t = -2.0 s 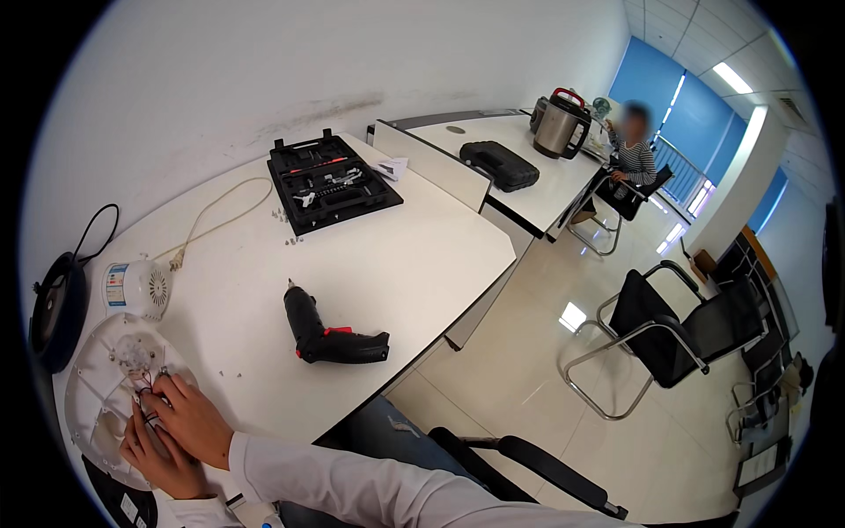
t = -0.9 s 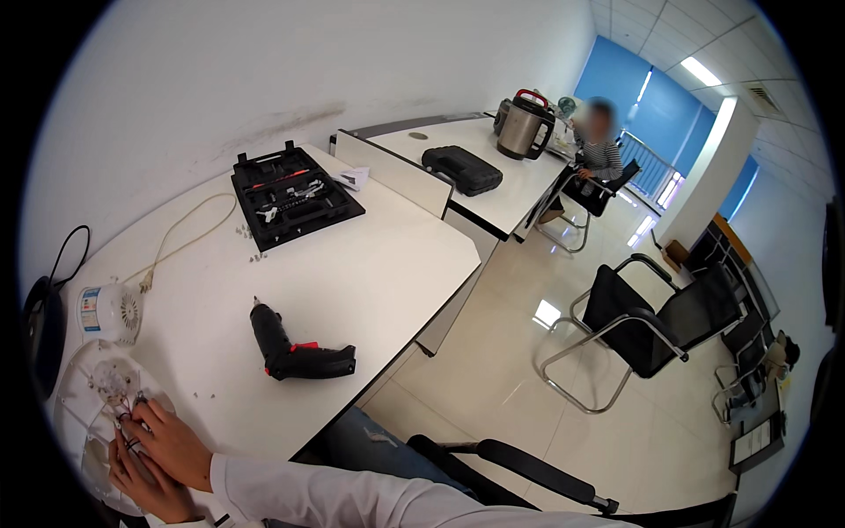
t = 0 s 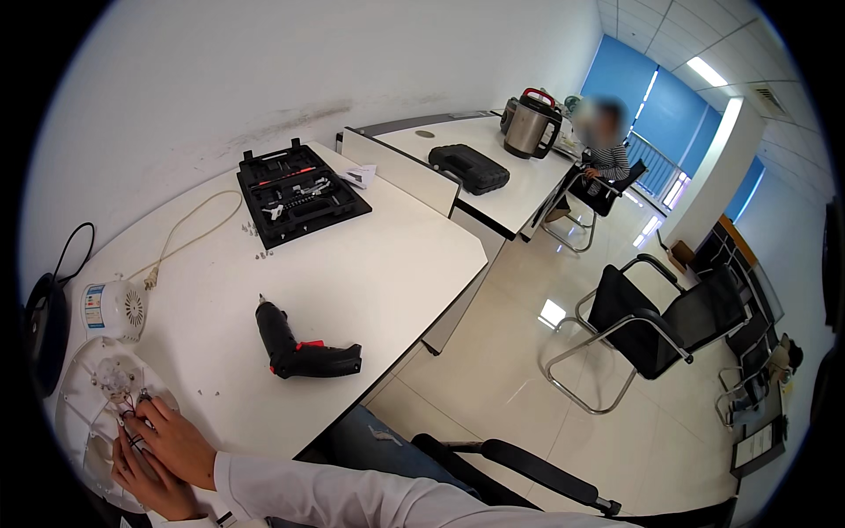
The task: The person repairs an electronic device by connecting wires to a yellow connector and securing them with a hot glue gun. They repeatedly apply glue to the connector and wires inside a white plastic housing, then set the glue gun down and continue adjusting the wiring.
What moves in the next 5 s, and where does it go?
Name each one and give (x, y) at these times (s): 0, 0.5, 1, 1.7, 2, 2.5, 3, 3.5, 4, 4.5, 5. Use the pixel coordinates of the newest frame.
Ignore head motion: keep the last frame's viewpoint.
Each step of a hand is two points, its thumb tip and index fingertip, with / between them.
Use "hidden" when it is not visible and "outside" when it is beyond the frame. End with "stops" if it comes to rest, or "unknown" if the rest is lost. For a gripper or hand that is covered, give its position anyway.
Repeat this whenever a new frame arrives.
right hand: (150, 446)/(131, 413) (150, 445)/(130, 413) (150, 447)/(131, 413) (149, 447)/(132, 416) (150, 447)/(132, 416) (149, 447)/(132, 416) (150, 448)/(131, 417) (148, 445)/(138, 419) (183, 478)/(167, 457) (190, 489)/(172, 466) (186, 477)/(174, 460)

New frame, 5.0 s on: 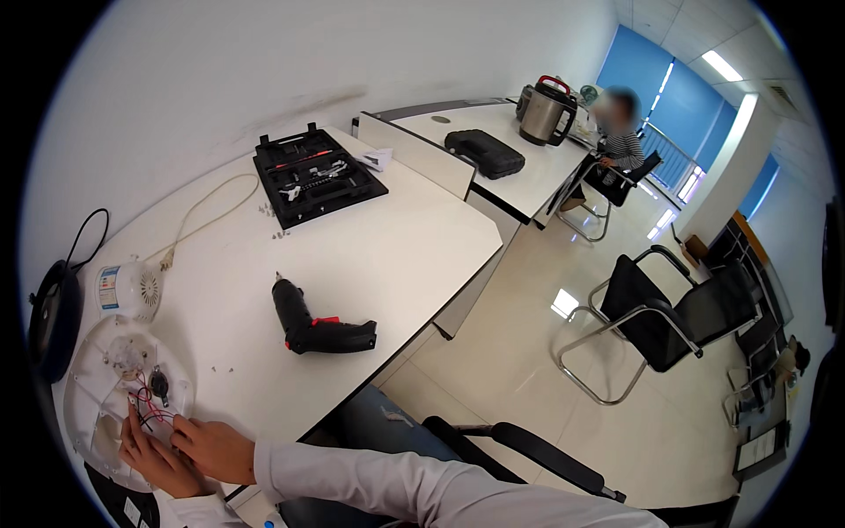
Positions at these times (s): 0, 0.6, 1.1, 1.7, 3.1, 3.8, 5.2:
small yellow circuit board with wires: hidden (189, 443) (148, 413) (144, 398) (138, 402) (138, 399) (138, 410)
left hand: (147, 436)/(126, 408) (160, 441)/(137, 406) (159, 430)/(138, 405) (163, 431)/(141, 408) (154, 436)/(136, 415) (156, 432)/(135, 411) (133, 411)/(133, 411)
right hand: (194, 459)/(182, 443) (201, 457)/(179, 433) (156, 426)/(139, 399) (153, 406)/(140, 388) (150, 410)/(145, 397) (151, 405)/(138, 388) (156, 424)/(151, 411)

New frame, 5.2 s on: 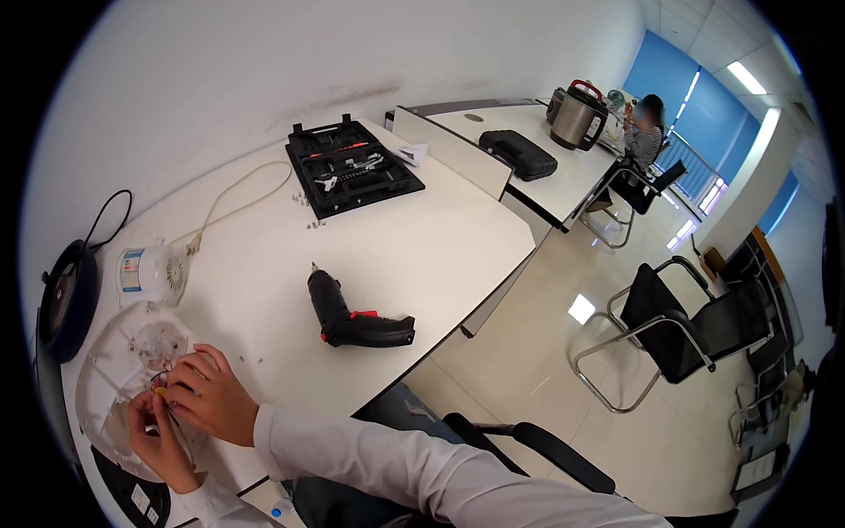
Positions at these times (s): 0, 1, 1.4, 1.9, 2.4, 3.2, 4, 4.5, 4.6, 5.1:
small yellow circuit board with wires: (160, 392) (167, 376) (159, 378) (158, 376) (156, 373) (161, 371) stops
small silver screw: (243, 358) (243, 358) (243, 358) (243, 358) (243, 358) (243, 358) (218, 366) (224, 372) (229, 372) (166, 374)
left hand: (154, 393)/(153, 393) (162, 382)/(151, 379) (156, 383)/(150, 382) (155, 381)/(151, 380) (153, 379)/(149, 375) (156, 376)/(151, 372) (159, 372)/(152, 369) (159, 379)/(153, 377) (160, 378)/(155, 374) (162, 373)/(159, 372)
right hand: (179, 407)/(175, 393) (173, 380)/(181, 379) (167, 378)/(173, 379) (166, 377)/(173, 377) (164, 374)/(172, 374) (244, 326)/(239, 323) (225, 366)/(220, 359) (232, 371)/(229, 364) (233, 373)/(232, 365) (170, 373)/(170, 367)

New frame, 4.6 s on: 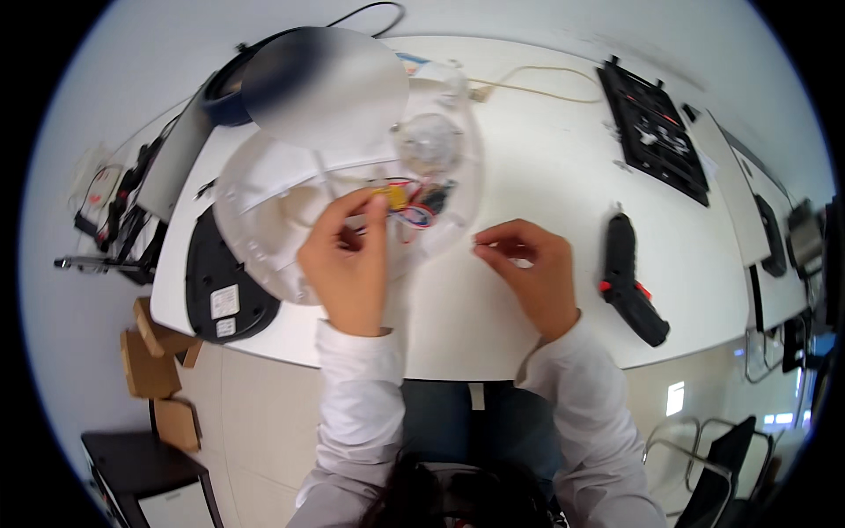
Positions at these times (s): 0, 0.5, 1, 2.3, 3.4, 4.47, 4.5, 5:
small yellow circuit board with wires: (393, 197) (398, 191) (400, 188) (402, 184) (401, 179) (399, 185) (401, 184) (390, 183)
small silver screw: (474, 246) (394, 202) hidden hidden hidden hidden hidden hidden
left hand: (380, 200)/(372, 192) (390, 197)/(382, 193) (391, 197)/(387, 192) (393, 197)/(387, 187) (399, 187)/(394, 185) (398, 188)/(390, 188) (399, 188)/(391, 188) (387, 186)/(382, 183)
right hand: (480, 250)/(484, 241) (405, 204)/(412, 198) (411, 203)/(414, 194) (412, 198)/(418, 190) (426, 220)/(413, 190) (574, 266)/(580, 207) (602, 277)/(615, 217) (627, 324)/(638, 269)

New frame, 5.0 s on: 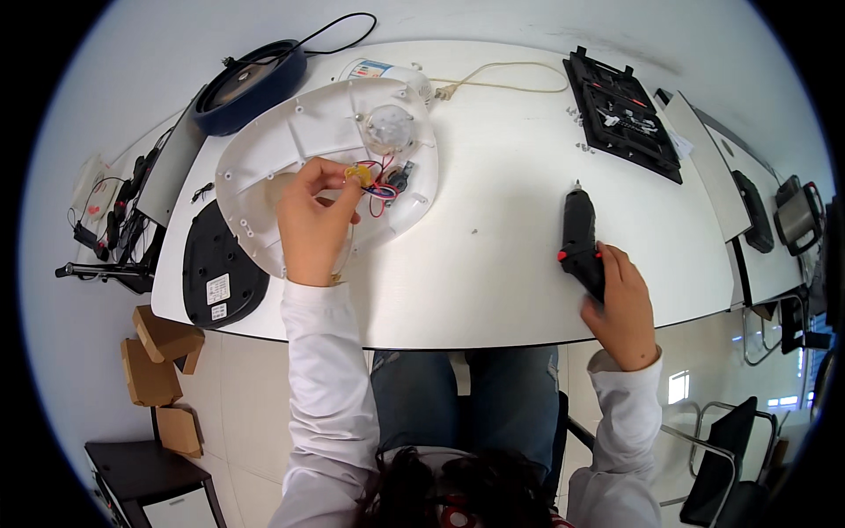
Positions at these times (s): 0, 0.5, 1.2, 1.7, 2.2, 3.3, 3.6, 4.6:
black and red cordless screwdriver: (581, 251) (570, 256) (466, 240) (463, 243) (462, 244) (456, 242) (455, 240) (457, 235)
right hand: (598, 298)/(603, 243) (548, 305)/(564, 264) (453, 289)/(455, 256) (451, 293)/(456, 263) (448, 295)/(454, 263) (438, 292)/(453, 264) (437, 291)/(452, 260) (438, 282)/(454, 257)

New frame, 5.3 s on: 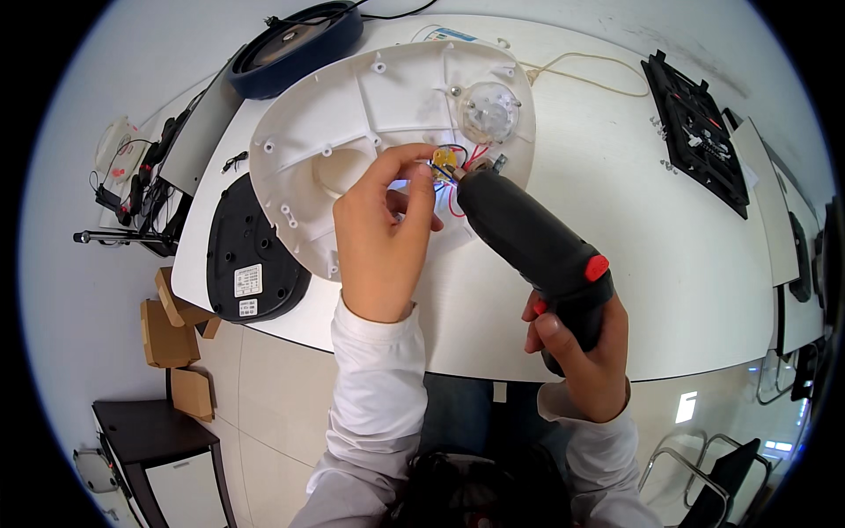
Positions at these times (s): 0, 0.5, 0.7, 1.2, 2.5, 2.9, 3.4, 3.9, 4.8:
black and red cordless screwdriver: (551, 256) (558, 257) (600, 266) (663, 272) (670, 273) (668, 273) (665, 273) stops
small yellow circuit board with wires: (445, 160) (440, 163) (440, 165) (439, 170) (442, 168) (439, 171) (437, 191) stops
white plastic fan base housing: (387, 143) (387, 143) (387, 143) (387, 143) (387, 143) (387, 143) (387, 143) (403, 173) (415, 188)
left hand: (427, 171)/(434, 157) (431, 179)/(431, 161) (431, 178)/(430, 163) (432, 178)/(431, 165) (441, 167)/(431, 159) (436, 176)/(423, 161) (285, 219)/(211, 197) (346, 238)/(320, 201) (357, 262)/(322, 208)
right hand: (532, 317)/(545, 283) (542, 323)/(546, 275) (580, 329)/(578, 280) (665, 309)/(647, 281) (669, 303)/(653, 277) (666, 308)/(652, 278) (663, 308)/(649, 285) (645, 316)/(674, 284) (661, 315)/(688, 272)

